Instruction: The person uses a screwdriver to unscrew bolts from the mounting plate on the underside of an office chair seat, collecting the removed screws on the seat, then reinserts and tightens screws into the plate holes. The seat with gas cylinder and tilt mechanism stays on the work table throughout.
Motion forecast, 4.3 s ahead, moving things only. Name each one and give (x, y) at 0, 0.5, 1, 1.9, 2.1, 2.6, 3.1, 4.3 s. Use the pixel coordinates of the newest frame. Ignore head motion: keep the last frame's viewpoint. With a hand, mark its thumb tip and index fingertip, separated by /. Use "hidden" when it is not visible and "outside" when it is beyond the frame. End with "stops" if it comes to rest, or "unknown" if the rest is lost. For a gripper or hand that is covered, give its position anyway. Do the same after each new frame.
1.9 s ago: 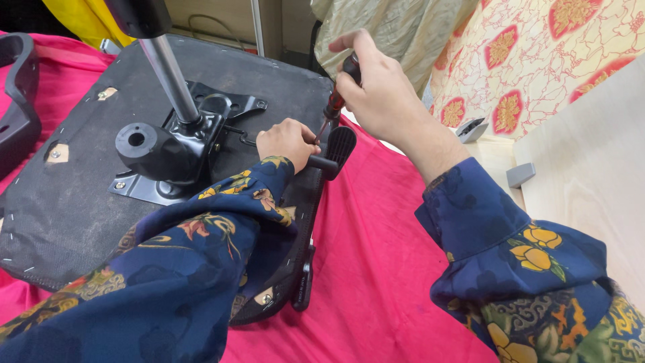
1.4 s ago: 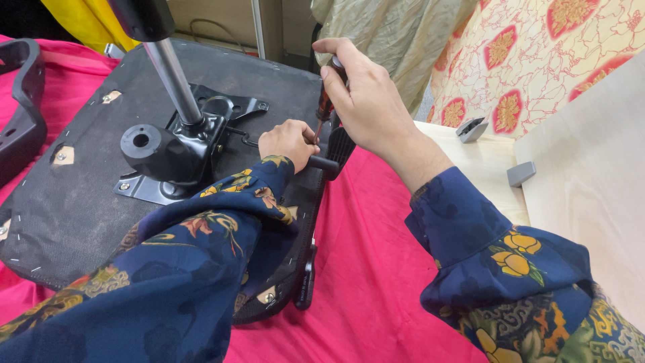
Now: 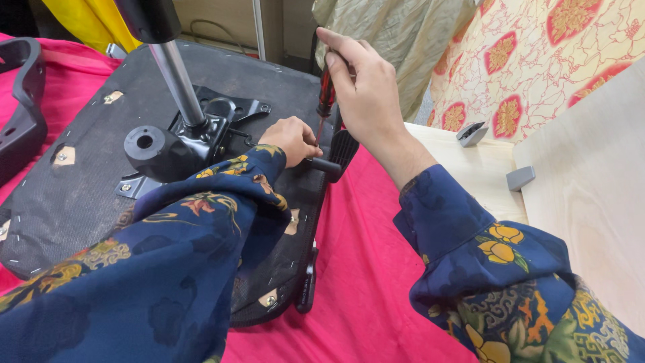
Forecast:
right hand: (332, 57)/(323, 29) (335, 65)/(324, 42) (334, 65)/(328, 41) (331, 57)/(324, 35) (336, 56)/(323, 37) (326, 66)/(321, 41) (332, 59)/(336, 56) (356, 61)/(341, 48)

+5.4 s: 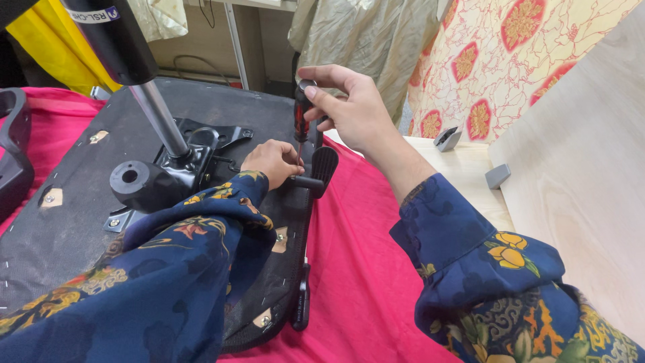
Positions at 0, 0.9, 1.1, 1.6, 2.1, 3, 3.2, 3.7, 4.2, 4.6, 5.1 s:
red and black screwdriver: (301, 121) (316, 126) (310, 122) (311, 129) (314, 129) (310, 123) (304, 127) (307, 119) (309, 124) stops
left hand: (301, 171)/(297, 167) (305, 174)/(297, 162) (294, 165)/(298, 153) (286, 166)/(289, 161) (293, 170)/(294, 167) stops
right hand: (307, 88)/(301, 74) (316, 90)/(327, 80) (324, 81)/(312, 73) (308, 82)/(312, 83) (307, 98)/(323, 90) (323, 80)/(310, 67) (298, 98)/(313, 96) (316, 85)/(306, 69) (320, 85)/(307, 78) (303, 94)/(318, 91) (307, 96)/(330, 93)

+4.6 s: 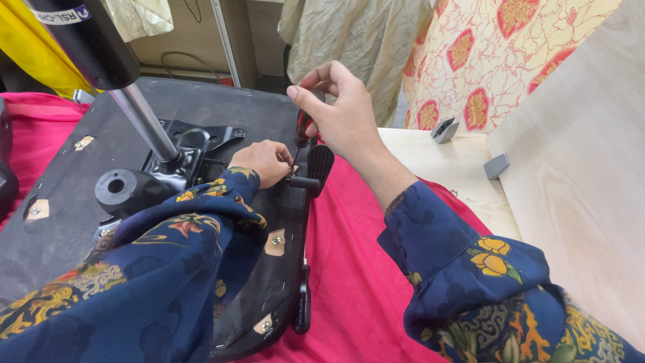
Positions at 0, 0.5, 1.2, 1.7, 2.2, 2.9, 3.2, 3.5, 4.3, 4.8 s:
right hand: (294, 91)/(308, 87) (298, 93)/(321, 89) (293, 88)/(313, 87) (293, 92)/(306, 88) (304, 86)/(304, 79) (297, 93)/(311, 90) (312, 85)/(301, 77) (298, 96)/(322, 93) (305, 85)/(303, 84) (302, 94)/(310, 84)

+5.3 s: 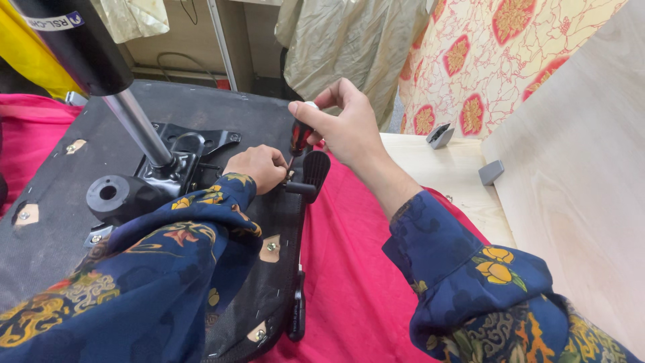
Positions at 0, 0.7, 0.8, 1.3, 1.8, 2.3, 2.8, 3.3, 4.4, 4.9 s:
right hand: (297, 106)/(320, 105) (303, 98)/(310, 92) (305, 97)/(305, 96) (303, 97)/(309, 97) (305, 101)/(320, 95) (294, 110)/(319, 102) (290, 108)/(311, 105) (298, 103)/(315, 105) (300, 109)/(321, 109) (305, 96)/(308, 89)

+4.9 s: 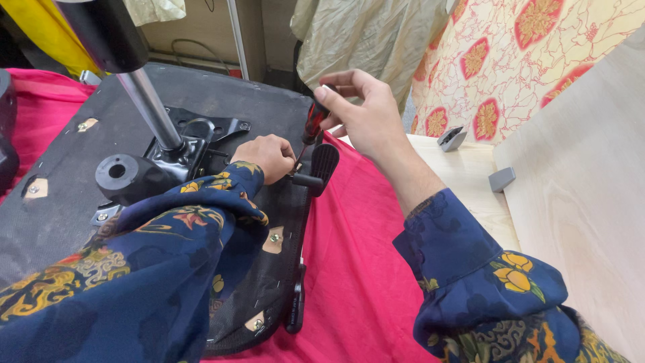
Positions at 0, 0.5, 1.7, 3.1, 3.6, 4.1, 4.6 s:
right hand: (319, 89)/(322, 82) (331, 92)/(321, 80) (329, 86)/(319, 77) (322, 93)/(340, 97) (320, 92)/(320, 88) (329, 87)/(318, 81) (320, 95)/(331, 92)

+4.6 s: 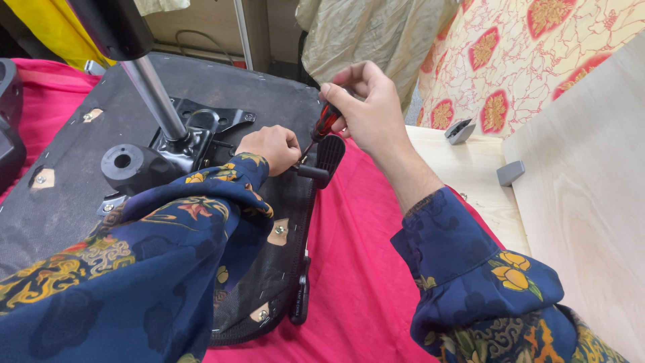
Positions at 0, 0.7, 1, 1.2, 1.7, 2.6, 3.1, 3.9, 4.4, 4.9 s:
right hand: (326, 84)/(338, 81) (322, 88)/(326, 80) (323, 86)/(335, 85) (331, 85)/(341, 82) (324, 90)/(348, 92) (353, 83)/(339, 67) (326, 93)/(344, 91) (331, 83)/(329, 79) (326, 95)/(345, 90) (324, 95)/(344, 94)

